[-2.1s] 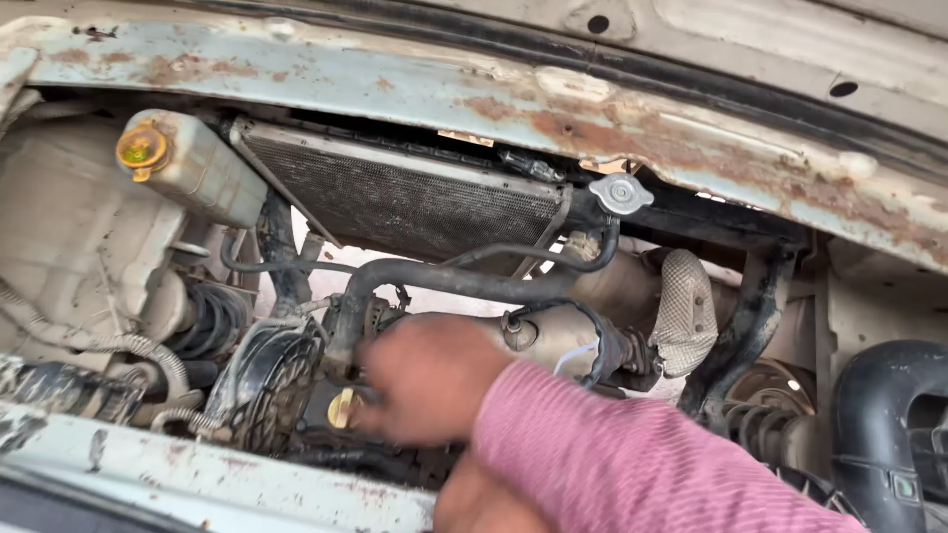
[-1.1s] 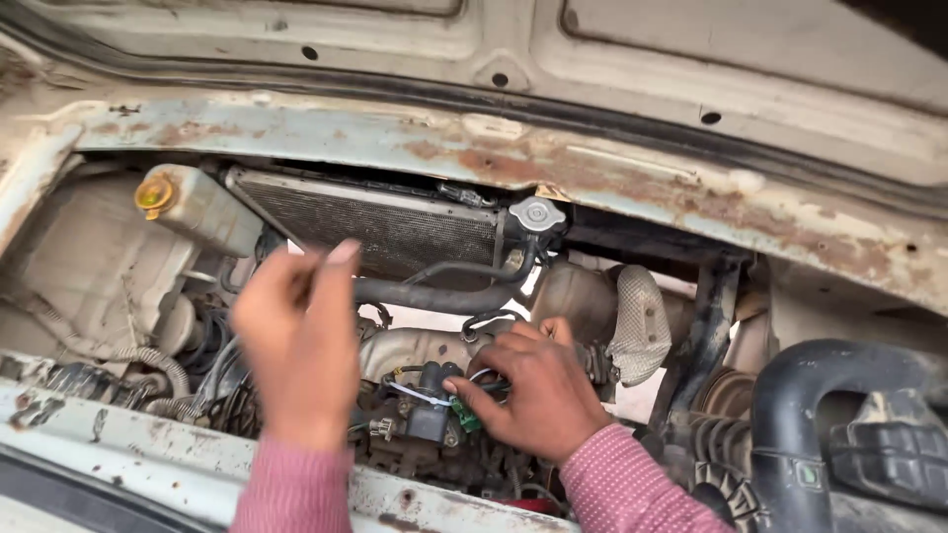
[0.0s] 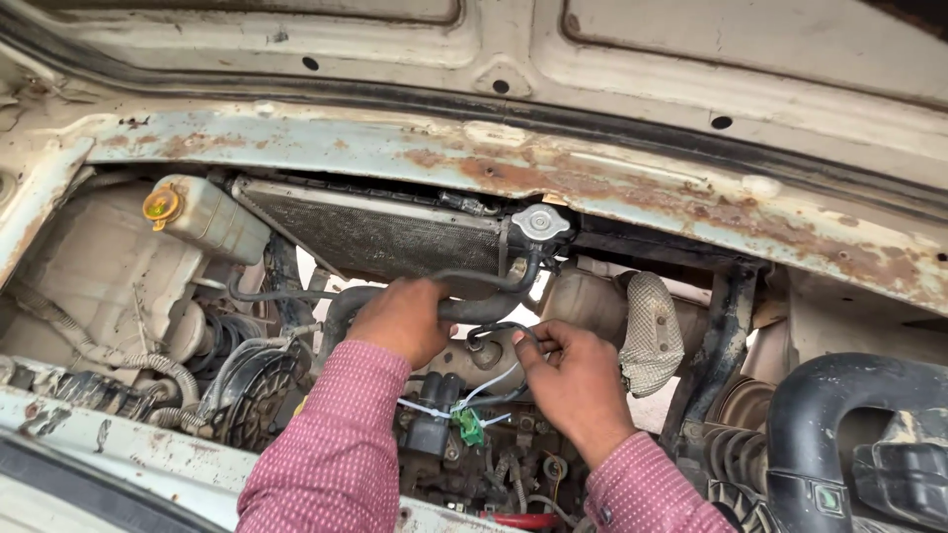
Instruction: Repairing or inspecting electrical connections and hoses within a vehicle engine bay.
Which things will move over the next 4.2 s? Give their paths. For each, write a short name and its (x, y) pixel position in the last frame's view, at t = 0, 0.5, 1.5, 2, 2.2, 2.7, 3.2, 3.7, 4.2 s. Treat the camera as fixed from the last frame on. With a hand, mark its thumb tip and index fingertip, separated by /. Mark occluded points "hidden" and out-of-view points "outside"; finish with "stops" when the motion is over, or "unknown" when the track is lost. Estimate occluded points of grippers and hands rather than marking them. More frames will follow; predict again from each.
black sensor cable with green connector: (523, 335) (527, 339) (528, 346) (521, 352) (526, 349) (507, 347) (520, 337) (510, 342) (503, 342)
left hand: (452, 329)/(447, 297) (457, 325)/(447, 296) (462, 338)/(451, 301) (479, 305)/(462, 293) (469, 328)/(458, 301) (468, 322)/(455, 297) (475, 330)/(458, 296) (466, 328)/(454, 294) (492, 338)/(490, 323)
right hand: (517, 339)/(529, 346) (517, 340)/(525, 347) (539, 317)/(533, 338) (516, 333)/(520, 349) (517, 337)/(517, 347) (509, 335)/(505, 344) (517, 325)/(518, 343) (508, 330)/(502, 346) (506, 344)/(506, 345)

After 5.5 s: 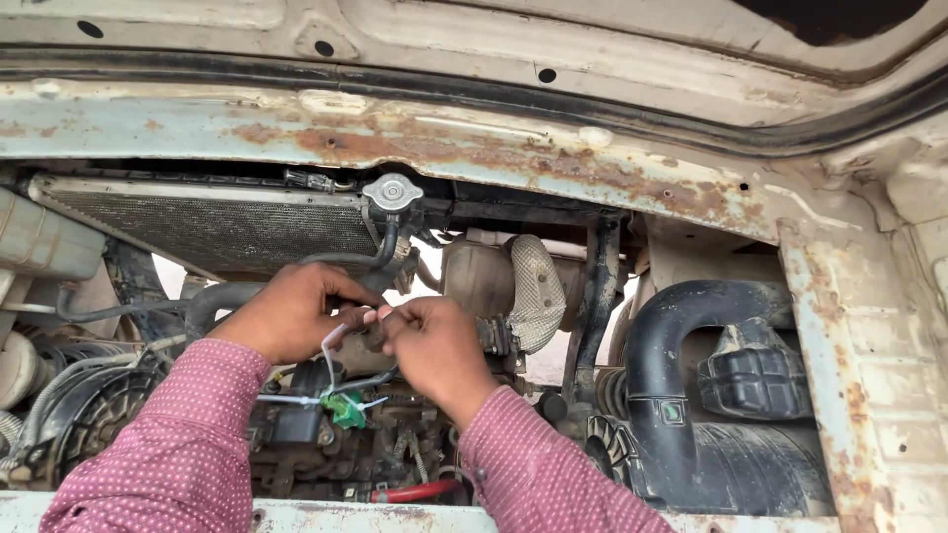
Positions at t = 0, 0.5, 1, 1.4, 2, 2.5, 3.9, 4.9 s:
black sensor cable with green connector: (385, 323) (385, 321) (382, 324) (388, 320) (396, 312) (373, 316) (362, 311) (374, 314)
left hand: (376, 320)/(376, 307) (371, 321)/(381, 305) (370, 323)/(378, 309) (367, 314)/(370, 299) (372, 312)/(372, 305) (360, 312)/(369, 299) (350, 304)/(362, 296) (361, 307)/(367, 300)
right hand: (384, 316)/(384, 333) (386, 317)/(381, 330) (383, 320)/(379, 331) (375, 310)/(398, 305) (401, 310)/(412, 310) (371, 309)/(371, 321) (363, 309)/(374, 316) (371, 312)/(383, 333)

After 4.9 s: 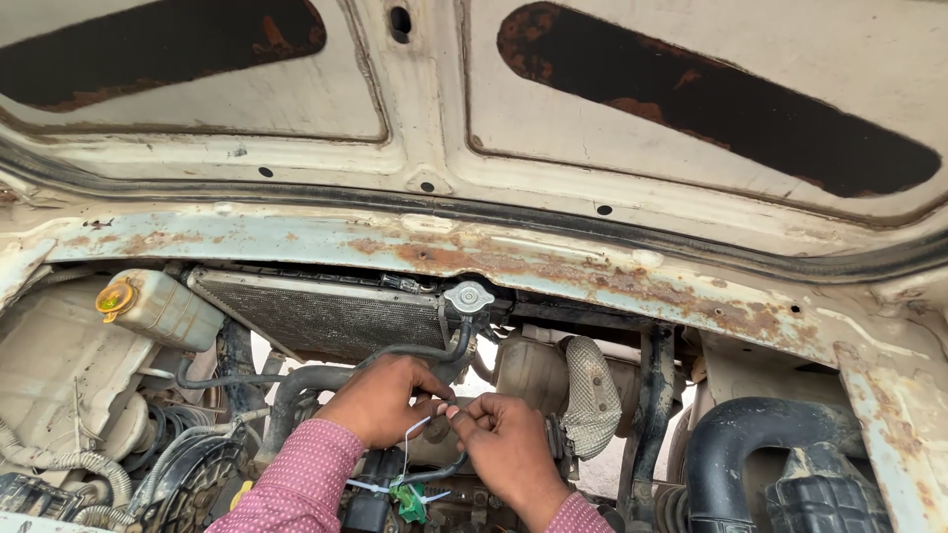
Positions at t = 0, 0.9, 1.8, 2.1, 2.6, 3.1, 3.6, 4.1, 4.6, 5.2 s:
left hand: (444, 408)/(448, 401) (443, 405)/(447, 396) (445, 416)/(449, 395) (442, 410)/(450, 396) (434, 409)/(440, 395) (440, 412)/(446, 396) (442, 409)/(450, 390) (441, 412)/(439, 390) stops

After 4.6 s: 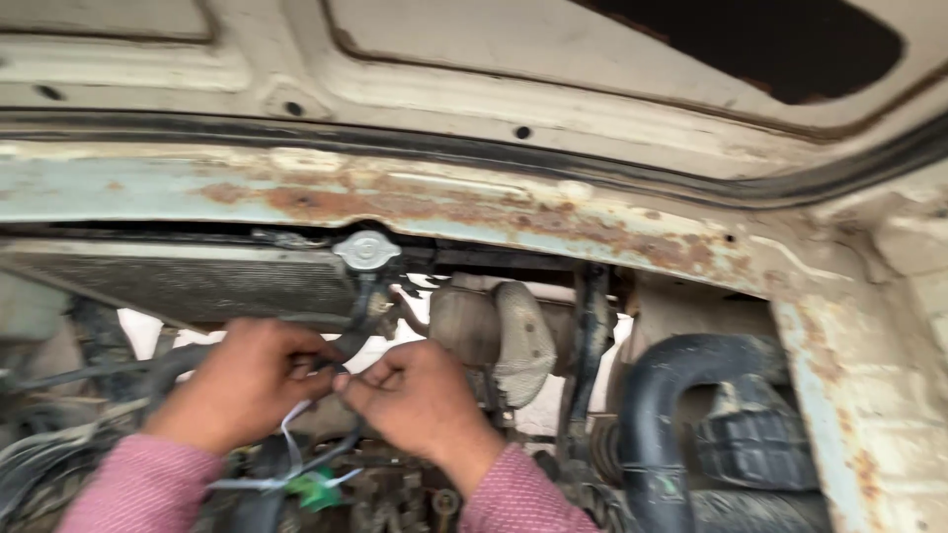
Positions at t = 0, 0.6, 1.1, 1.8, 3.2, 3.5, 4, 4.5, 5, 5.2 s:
black sensor cable with green connector: (344, 382) (360, 382) (367, 385) (345, 376) (372, 393) stops
left hand: (342, 379)/(338, 349) (334, 382)/(334, 359) (330, 387)/(335, 364) (378, 409)/(293, 433) (376, 382)/(303, 427) (375, 378)/(296, 428) (383, 374)/(306, 414) (381, 376)/(314, 411) (377, 378)/(306, 414) (382, 376)/(302, 411)
right hand: (340, 386)/(370, 400) (363, 381)/(372, 405) (375, 374)/(378, 403) (453, 400)/(466, 419) (467, 482)/(482, 448) (458, 475)/(468, 471) (458, 484)/(459, 487) (402, 523)/(427, 511) (430, 509)/(434, 503) (433, 507)/(435, 505)

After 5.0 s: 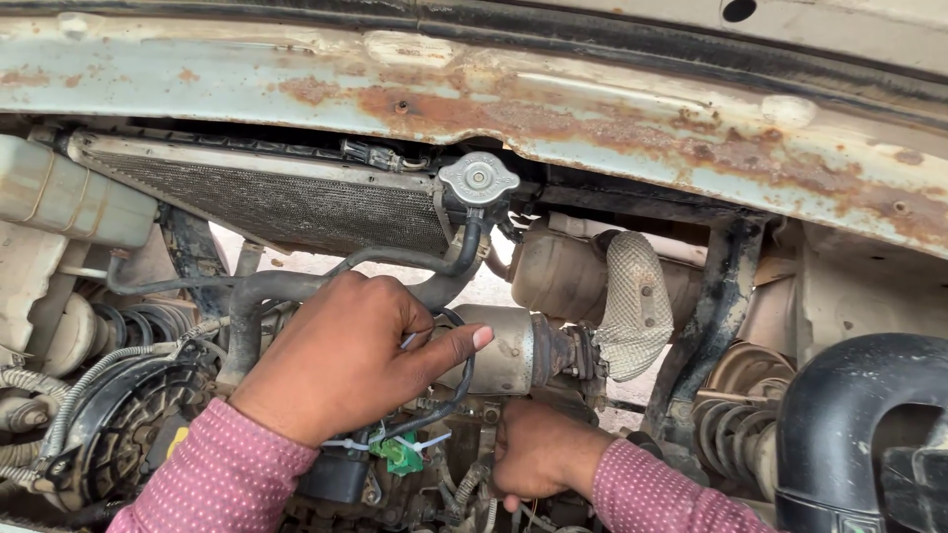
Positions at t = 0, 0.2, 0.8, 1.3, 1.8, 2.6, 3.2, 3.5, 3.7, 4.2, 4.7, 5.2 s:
black sensor cable with green connector: (470, 355) (471, 355) (473, 347) (466, 309) (458, 308) (477, 332) (470, 347) (478, 338) (483, 334) (441, 313) (426, 302) (431, 312)
left hand: (480, 342)/(391, 372) (485, 339)/(387, 367) (488, 335)/(401, 359) (480, 329)/(396, 365) (479, 338)/(407, 371) (490, 376)/(455, 340) (474, 375)/(468, 349) (455, 365)/(465, 349) (457, 365)/(466, 346) (436, 341)/(416, 337) (429, 325)/(400, 297) (438, 331)/(417, 281)
right hand: (505, 481)/(510, 476) (509, 481)/(510, 479) (459, 505)/(473, 504) (493, 466)/(515, 447) (536, 458)/(555, 457) (498, 390)/(517, 385) (491, 372)/(488, 328) (500, 354)/(474, 304) (503, 345)/(479, 311) (544, 321)/(547, 295) (541, 308)/(549, 290) (535, 311)/(544, 290)

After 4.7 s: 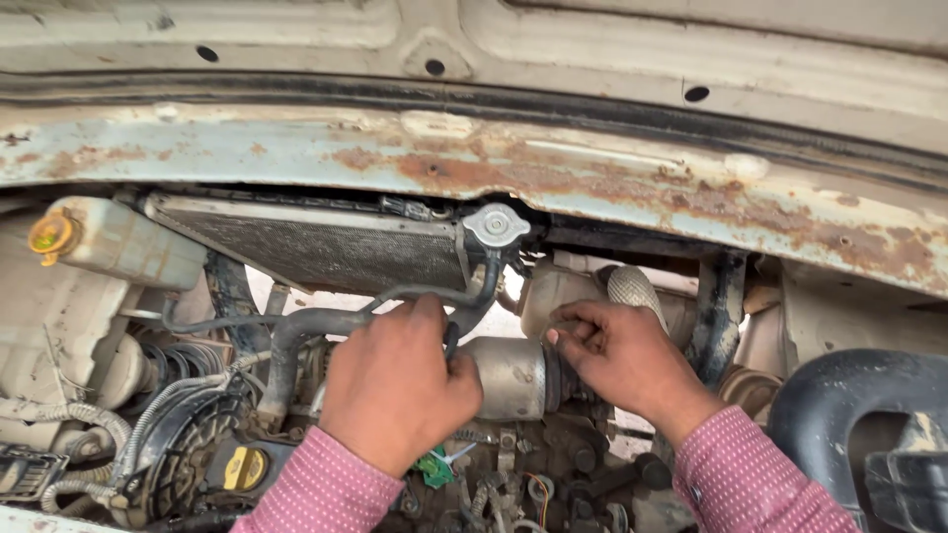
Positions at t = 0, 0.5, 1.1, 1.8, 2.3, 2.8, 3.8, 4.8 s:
black sensor cable with green connector: (452, 338) (456, 346) (471, 349) (480, 365) (477, 371) (477, 374) (479, 363) (486, 364)
left hand: (455, 358)/(429, 334) (463, 363)/(444, 320) (477, 367)/(462, 323) (493, 379)/(477, 337) (488, 382)/(475, 361) (487, 384)/(467, 370) (489, 378)/(468, 352) (501, 380)/(481, 349)
right hand: (551, 341)/(558, 324) (546, 344)/(553, 324) (553, 343)/(560, 316) (553, 346)/(556, 317) (562, 338)/(566, 314) (563, 339)/(568, 329) (571, 347)/(587, 331) (613, 317)/(627, 321)

